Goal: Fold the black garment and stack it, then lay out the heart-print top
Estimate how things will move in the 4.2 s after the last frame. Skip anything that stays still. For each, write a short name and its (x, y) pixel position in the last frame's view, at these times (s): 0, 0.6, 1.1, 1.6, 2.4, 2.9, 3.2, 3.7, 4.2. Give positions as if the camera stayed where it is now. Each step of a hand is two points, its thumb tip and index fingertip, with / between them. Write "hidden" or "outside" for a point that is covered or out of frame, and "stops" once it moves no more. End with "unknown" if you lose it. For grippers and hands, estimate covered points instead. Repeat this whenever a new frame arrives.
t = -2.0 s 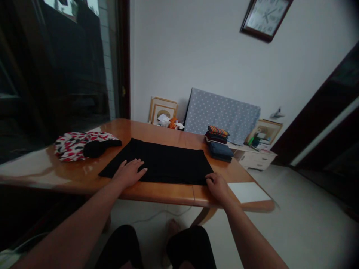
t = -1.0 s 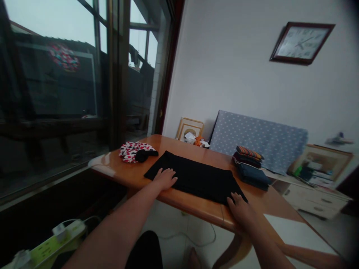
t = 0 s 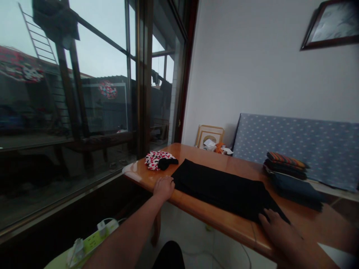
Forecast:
left hand: (173, 183)/(174, 180) (173, 183)/(174, 180) (174, 182)/(173, 179) (177, 175)/(176, 177) unknown
right hand: (266, 225)/(261, 217) (264, 219)/(263, 212) (263, 215)/(265, 209) (262, 215)/(264, 209) (263, 217)/(264, 211) (265, 221)/(262, 214) (264, 219)/(262, 212) stops

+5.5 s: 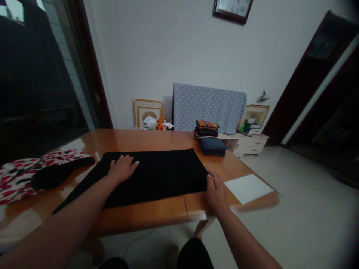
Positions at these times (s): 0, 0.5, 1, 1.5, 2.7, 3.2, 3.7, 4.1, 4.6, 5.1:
left hand: (138, 162)/(134, 159) (187, 183)/(188, 174) (195, 180)/(197, 173) (197, 185)/(202, 179) (197, 185)/(202, 179) (197, 185)/(202, 179) (197, 185)/(202, 179) (198, 185)/(202, 180) (192, 176)/(192, 177) (185, 169)/(183, 175)
right hand: (210, 177)/(208, 171) (221, 177)/(219, 171) (211, 177)/(208, 172) (206, 174)/(205, 172) (190, 146)/(191, 145) (189, 147)/(189, 147) (186, 154)/(189, 150) (183, 157)/(186, 152) (183, 157)/(186, 153) (179, 164)/(184, 158)

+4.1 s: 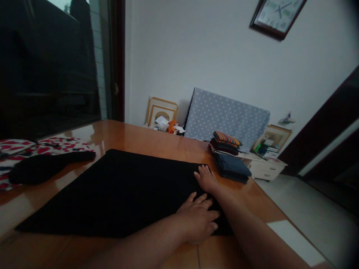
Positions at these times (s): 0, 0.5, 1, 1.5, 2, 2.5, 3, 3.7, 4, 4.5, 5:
black garment: (143, 191) (143, 191) (143, 191) (143, 191) (143, 191) (143, 191) (143, 191) (155, 195) (159, 197) (171, 197) (197, 200)
left hand: (219, 227)/(224, 217) (212, 208)/(210, 209) (203, 196)/(199, 204) (189, 180)/(190, 180) (162, 178)/(151, 167) (173, 191)/(169, 176) (139, 178)/(132, 167) unknown
right hand: (196, 172)/(199, 166) (197, 173)/(200, 167) (192, 181)/(197, 174) (189, 180)/(197, 174) (189, 180)/(197, 173) (189, 180)/(197, 173) (188, 181)/(196, 174) (191, 177)/(197, 172) (203, 170)/(202, 168) (228, 165)/(223, 166) (239, 168)/(233, 166)

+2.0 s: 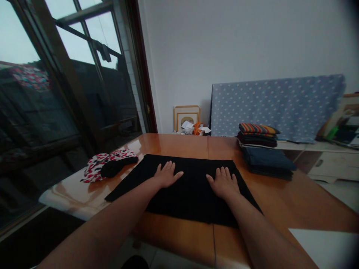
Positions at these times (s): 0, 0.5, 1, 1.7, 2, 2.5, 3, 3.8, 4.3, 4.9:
black garment: (188, 185) (188, 185) (188, 185) (182, 188) (180, 188) (188, 188) (208, 189) (216, 189) (213, 190) (216, 192)
left hand: (182, 173)/(175, 165) (191, 183)/(189, 171) (164, 173)/(160, 165) unknown
right hand: (208, 175)/(218, 169) (208, 175)/(218, 169) (208, 176)/(218, 170) (210, 172)/(219, 168) (220, 164)/(222, 163) (248, 157)/(244, 159) (264, 159)/(259, 158) (237, 162)/(235, 164) (224, 177)/(224, 168) (235, 170)/(235, 169)

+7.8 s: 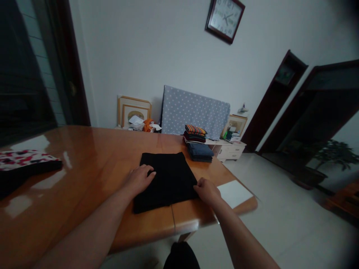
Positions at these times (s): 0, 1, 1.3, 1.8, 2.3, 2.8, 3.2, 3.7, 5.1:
left hand: (155, 173)/(153, 172) (160, 178)/(159, 173) (164, 188)/(161, 173) (164, 188)/(161, 173) (161, 179)/(157, 169) (157, 177)/(150, 168) (156, 175)/(150, 168) (139, 166)/(141, 164) (127, 160)/(127, 159)
right hand: (197, 187)/(198, 188) (200, 179)/(201, 181) (180, 170)/(182, 163) (175, 163)/(180, 157) (172, 159)/(177, 154) (168, 159)/(174, 155) (160, 159)/(166, 155) (147, 161)/(153, 155) (134, 163)/(141, 156)

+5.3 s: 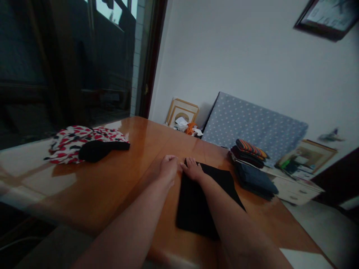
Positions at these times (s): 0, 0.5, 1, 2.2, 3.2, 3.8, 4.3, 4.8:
black garment: (206, 196) (206, 196) (206, 196) (206, 196) hidden (213, 198) (200, 196) (198, 197)
left hand: (177, 160)/(178, 159) (179, 160)/(179, 160) (184, 161)/(183, 162) (202, 193)/(201, 188) (212, 212)/(214, 201) (214, 214)/(215, 203) (186, 160)/(190, 168) (196, 165)/(199, 169)
right hand: (181, 164)/(187, 159) (179, 179)/(187, 171) (177, 198)/(185, 183) (232, 210)/(238, 202) unknown

